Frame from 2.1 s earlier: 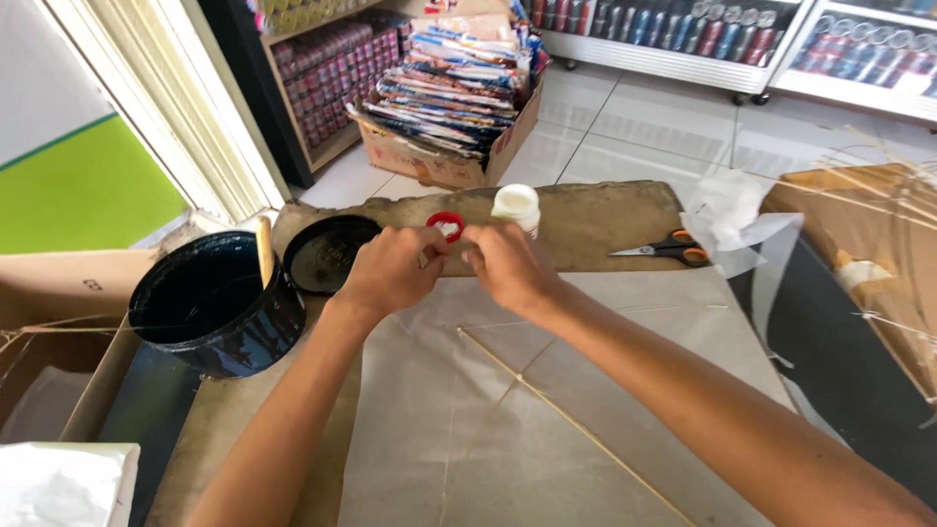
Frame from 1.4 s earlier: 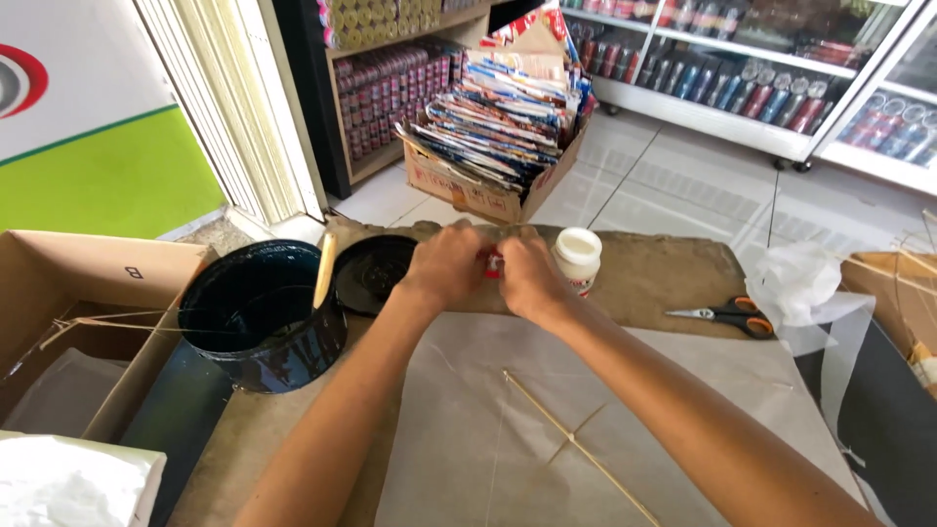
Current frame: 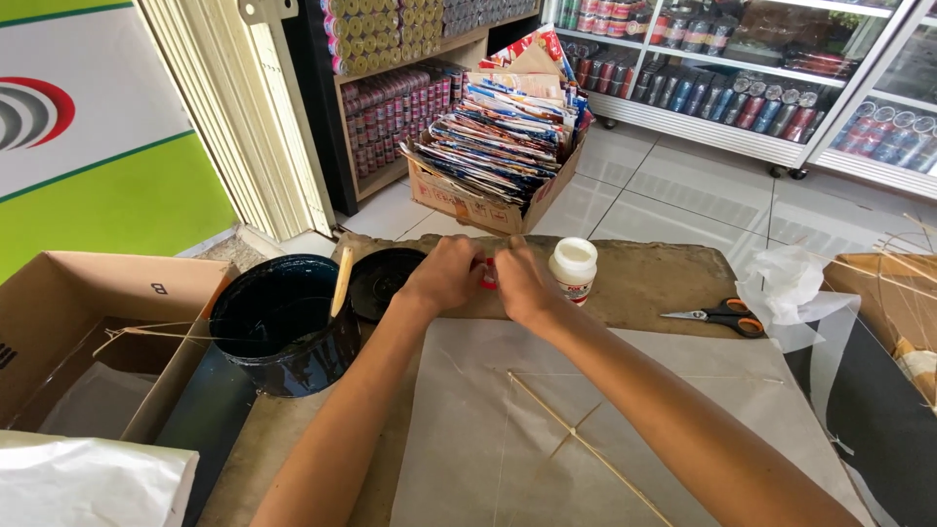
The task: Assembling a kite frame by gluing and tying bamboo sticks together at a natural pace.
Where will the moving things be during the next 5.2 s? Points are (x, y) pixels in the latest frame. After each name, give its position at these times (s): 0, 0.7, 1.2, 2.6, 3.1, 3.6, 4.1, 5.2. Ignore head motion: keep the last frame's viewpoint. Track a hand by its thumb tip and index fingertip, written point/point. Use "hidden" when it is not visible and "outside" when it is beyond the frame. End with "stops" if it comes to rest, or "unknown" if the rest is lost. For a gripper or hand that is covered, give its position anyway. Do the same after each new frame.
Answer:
short thin bamboo stick: hidden hidden hidden (473, 255) (478, 254) (483, 255) (480, 256) (493, 262)
left hand: (479, 266)/(478, 269) (475, 253)/(467, 267) (475, 258)/(474, 267) (476, 259)/(482, 251) (474, 258)/(487, 253) (477, 253)/(485, 254) (475, 254)/(475, 256) (482, 267)/(493, 252)
right hand: (500, 276)/(501, 269) (482, 285)/(489, 288) (489, 271)/(496, 272) (501, 272)/(503, 275) (495, 262)/(498, 273) (499, 266)/(499, 273) (494, 268)/(499, 276) (498, 290)/(497, 282)

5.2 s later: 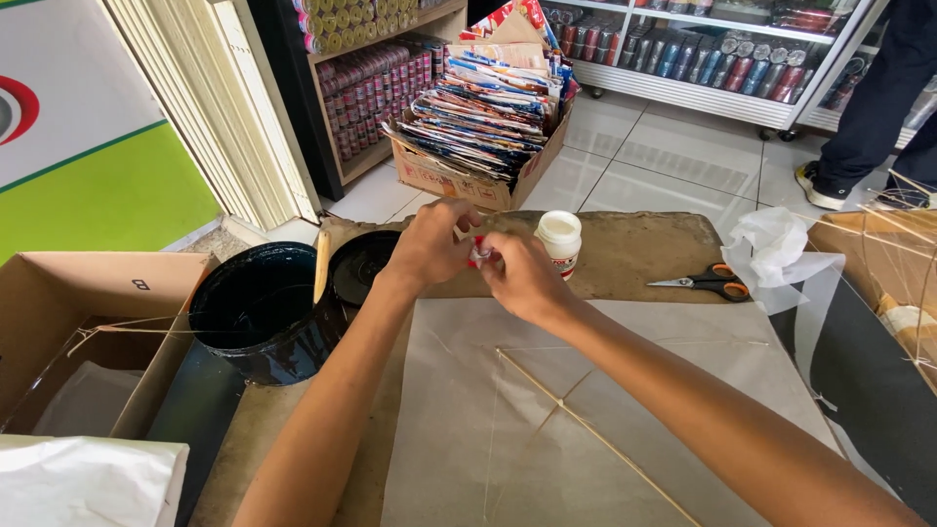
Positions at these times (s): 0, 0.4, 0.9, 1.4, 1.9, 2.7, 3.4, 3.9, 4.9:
short thin bamboo stick: (476, 239) (479, 233) (463, 228) (463, 230) (461, 226) (460, 228) (459, 225) (459, 227) (442, 238)
left hand: (465, 244)/(476, 228) (476, 243)/(483, 235) (453, 234)/(463, 222) (455, 241)/(465, 227) (452, 240)/(462, 225) (450, 240)/(460, 226) (445, 238)/(456, 224) (450, 236)/(458, 223) (442, 245)/(451, 235)
right hand: (482, 267)/(482, 259) (490, 246)/(489, 252) (490, 262)/(482, 259) (469, 258)/(468, 261) (480, 250)/(475, 249) (481, 269)/(476, 262) (483, 245)/(482, 246) (479, 244)/(480, 248) (494, 239)/(490, 251)

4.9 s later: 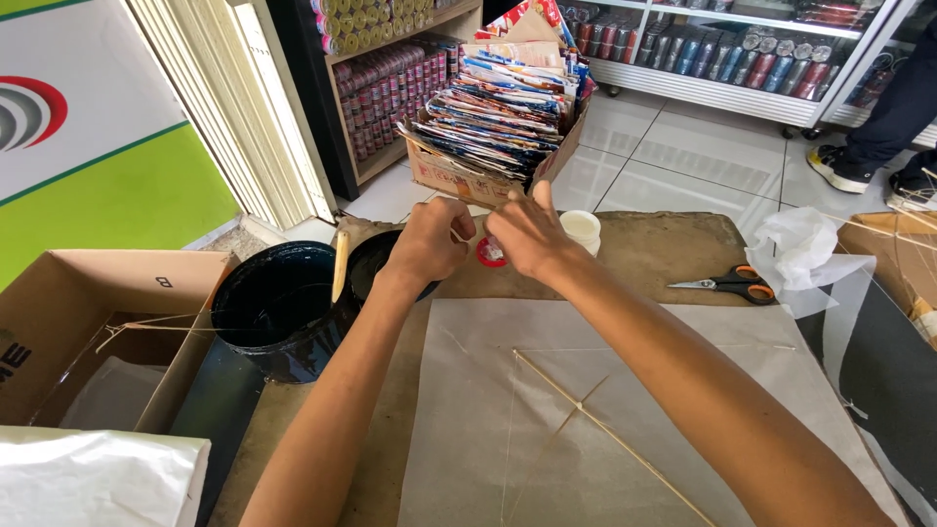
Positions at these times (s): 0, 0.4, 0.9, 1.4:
left hand: (461, 245)/(470, 235) (466, 248)/(476, 244) (466, 255)/(478, 251) (469, 254)/(482, 251)

